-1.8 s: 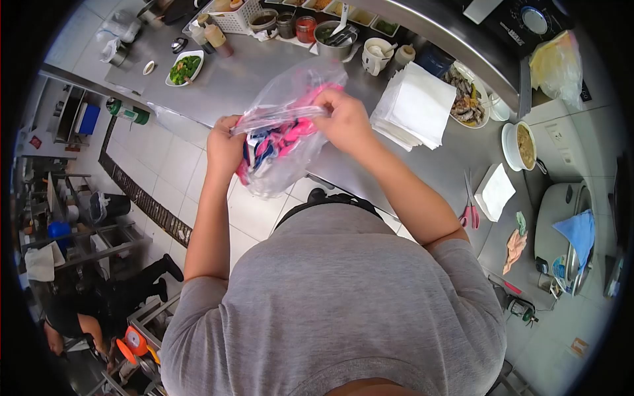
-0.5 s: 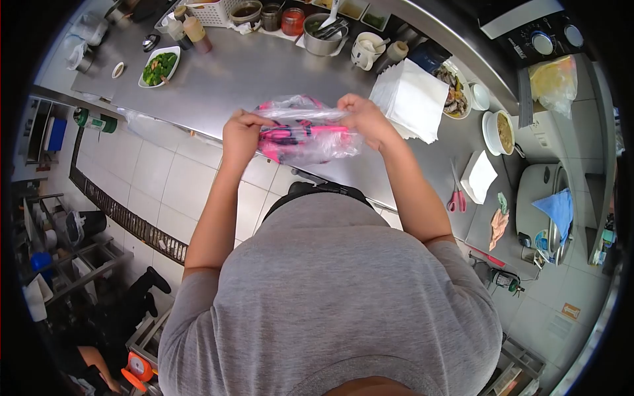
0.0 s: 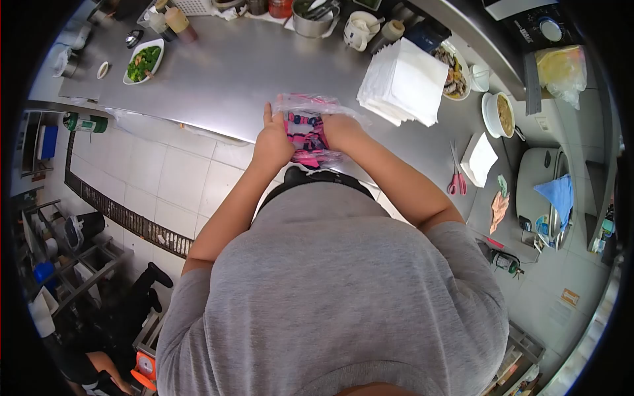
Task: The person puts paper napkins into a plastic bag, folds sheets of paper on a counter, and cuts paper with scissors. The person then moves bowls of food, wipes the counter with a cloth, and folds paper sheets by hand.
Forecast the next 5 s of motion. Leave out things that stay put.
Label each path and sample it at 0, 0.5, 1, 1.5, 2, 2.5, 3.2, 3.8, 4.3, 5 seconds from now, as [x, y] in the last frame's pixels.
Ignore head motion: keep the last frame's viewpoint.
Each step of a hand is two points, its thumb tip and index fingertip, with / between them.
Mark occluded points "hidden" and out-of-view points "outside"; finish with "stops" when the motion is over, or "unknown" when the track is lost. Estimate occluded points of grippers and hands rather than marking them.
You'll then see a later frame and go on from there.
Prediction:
clear plastic bag with pink print: [309, 131] [317, 139] [347, 156] stops
thick stack of white napkins: [405, 80] [405, 80] [403, 79] [404, 69] [391, 90] [346, 96] [263, 110] [234, 140] [283, 137] [427, 85]
left hand: [286, 145]/[276, 98] [287, 134]/[283, 118] [399, 63]/[377, 66] [380, 47]/[388, 59] [379, 65]/[382, 76] [323, 79]/[346, 77] [333, 91]/[320, 69] [321, 77]/[313, 57] [280, 108]/[286, 92] [280, 95]/[280, 74]
right hand: [331, 130]/[327, 124] [337, 155]/[331, 152] [421, 77]/[418, 79] [431, 75]/[420, 72] [420, 96]/[415, 92] [439, 110]/[389, 101] [425, 102]/[405, 87] [381, 96]/[399, 59] [375, 109]/[358, 94] [396, 88]/[397, 64]

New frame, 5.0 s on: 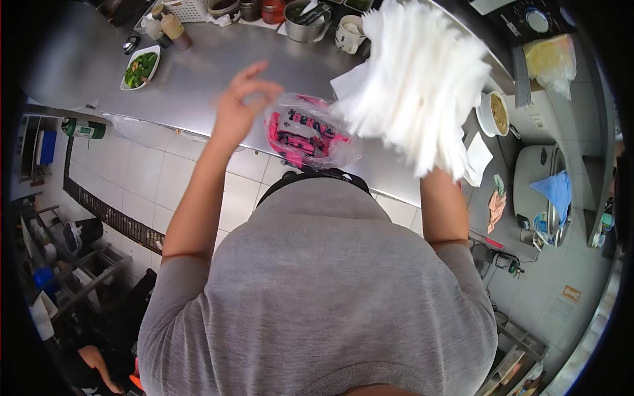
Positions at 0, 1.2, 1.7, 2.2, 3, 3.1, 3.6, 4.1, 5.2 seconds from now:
clear plastic bag with pink print: [308, 134] [298, 62] [298, 70] [304, 92] [297, 119] [312, 121] [319, 120] [299, 98] [289, 137]
thick stack of white napkins: [416, 84] [331, 89] [328, 71] [309, 101] [440, 158] [430, 146] [433, 142] stops
left hand: [270, 97]/[270, 76] [283, 116]/[282, 98] [321, 130]/[319, 127] [250, 84]/[252, 86] [216, 80]/[202, 84] [255, 73]/[225, 64] [349, 127]/[354, 106] [263, 55]/[245, 53] [246, 123]/[243, 113]
right hand: [383, 86]/[385, 63] [354, 87]/[338, 80] [356, 79]/[351, 66] [339, 106]/[345, 81] [458, 160]/[450, 151] [449, 155]/[441, 149] [351, 110]/[349, 87] [325, 72]/[327, 71] [352, 120]/[350, 111]

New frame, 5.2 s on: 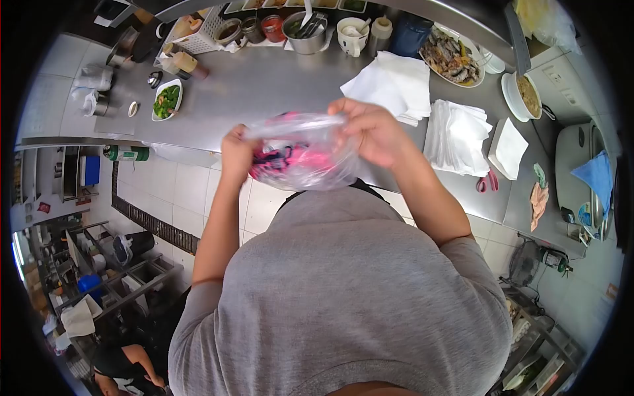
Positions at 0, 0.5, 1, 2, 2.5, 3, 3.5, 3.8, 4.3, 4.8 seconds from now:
clear plastic bag with pink print: [300, 151] [307, 142] [317, 150] [327, 145] [324, 138] [320, 125] [320, 125] [320, 125] [320, 125] [322, 129]
thick stack of white napkins: [458, 137] [458, 137] [458, 137] [458, 137] [458, 137] [459, 137] [451, 135] [451, 137] [470, 149] [340, 151]
left hand: [259, 143]/[255, 134] [271, 152]/[274, 130] [290, 152]/[288, 134] [310, 140]/[314, 113] [304, 127]/[305, 115] [382, 149]/[386, 140] [442, 161]/[447, 147] [458, 155]/[462, 122] [449, 158]/[459, 146] [308, 123]/[314, 104]
right hand: [340, 130]/[336, 121] [342, 133]/[332, 115] [320, 141]/[308, 127] [335, 137]/[329, 130] [317, 122]/[311, 115] [476, 137]/[491, 136] [453, 124]/[464, 108] [460, 126]/[476, 117] [476, 147]/[471, 137] [345, 134]/[327, 130]

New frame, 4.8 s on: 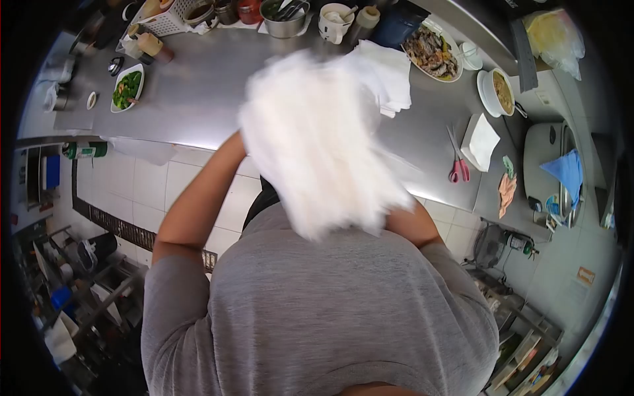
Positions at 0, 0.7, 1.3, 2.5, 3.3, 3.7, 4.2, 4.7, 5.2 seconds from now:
clear plastic bag with pink print: [297, 119] [302, 127] [287, 118] [297, 127] [307, 125] [307, 125] [294, 130] [259, 135] [245, 138]
thick stack of white napkins: [322, 144] [295, 134] [295, 101] [293, 106] [297, 109] [297, 109] [285, 124] hidden hidden
loose stack of white napkins: [384, 75] [384, 75] [384, 75] [384, 75] [381, 78] [363, 80] [442, 138] [299, 93] [294, 121]
left hand: [288, 113]/[295, 92] [257, 149]/[268, 107] [263, 144]/[265, 148] [242, 122]/[245, 119] [259, 123]/[275, 96] [264, 121]/[279, 93] [295, 93]/[312, 86] [250, 115]/[278, 97] [235, 109]/[267, 57]
right hand: [329, 125]/[308, 121] [320, 116]/[319, 112] [315, 83]/[314, 80] [275, 121]/[284, 102] [403, 71]/[416, 64] [373, 75]/[376, 78] [443, 108]/[432, 84] [307, 94]/[312, 76] [278, 110]/[279, 95]

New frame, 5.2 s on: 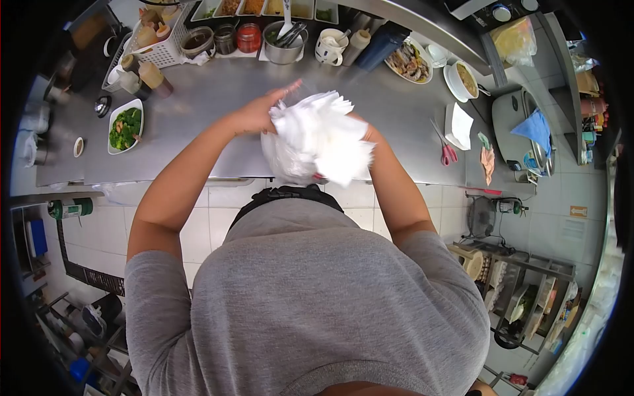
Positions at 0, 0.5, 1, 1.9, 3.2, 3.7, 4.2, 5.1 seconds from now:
clear plastic bag with pink print: [289, 156] [282, 158] [273, 148] [308, 122] [391, 99] [438, 102] [363, 86] [296, 93]
thick stack of white napkins: hidden hidden hidden [304, 111] [335, 146] [332, 140] [330, 136] hidden
loose stack of white napkins: [323, 137] [306, 138] [319, 107] [358, 108] hidden [440, 113] hidden hidden
left hand: [277, 130]/[300, 81] [267, 129]/[301, 84] [262, 101]/[275, 52] [260, 122]/[267, 124] [368, 96]/[354, 86] [366, 125]/[376, 117] [335, 110]/[322, 107] [317, 101]/[312, 88]
right hand: [318, 127]/[310, 115] [296, 129]/[289, 115] [330, 91]/[310, 84] [356, 107]/[334, 98] [434, 30]/[432, 23] [489, 12]/[479, 1] outside [460, 148]/[466, 141]

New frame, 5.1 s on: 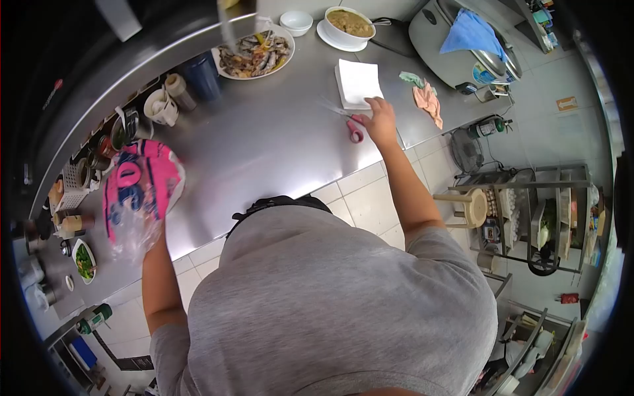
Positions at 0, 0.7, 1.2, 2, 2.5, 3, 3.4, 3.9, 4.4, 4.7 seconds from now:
clear plastic bag with pink print: [144, 190] [132, 182] stops
pink-handled scissors: [352, 124] [352, 124] [352, 124] [368, 125] [412, 101] stops
white paper sheet: [359, 83] [376, 71] [313, 149] [287, 130] [317, 120] [324, 119] [352, 92] stops
white paper sheet: hidden hidden [368, 74] [368, 74] [368, 74] [363, 74] [357, 82] [310, 129] [313, 141] [301, 137]
left hand: [164, 181]/[157, 171] [279, 161]/[272, 148] [280, 144]/[278, 138] [290, 135]/[281, 119] [321, 136]/[307, 115] [332, 125]/[312, 107] [351, 104]/[335, 97] [319, 122]/[311, 119] [277, 130]/[274, 132] [262, 127]/[258, 128]
right hand: [362, 115]/[365, 101] [371, 82]/[369, 81] [331, 108]/[329, 108] [357, 136]/[349, 124] [389, 88]/[390, 78] [360, 87]/[359, 85] [352, 85]/[348, 86] [310, 116]/[306, 122] [338, 116]/[335, 111] [324, 107]/[326, 102]

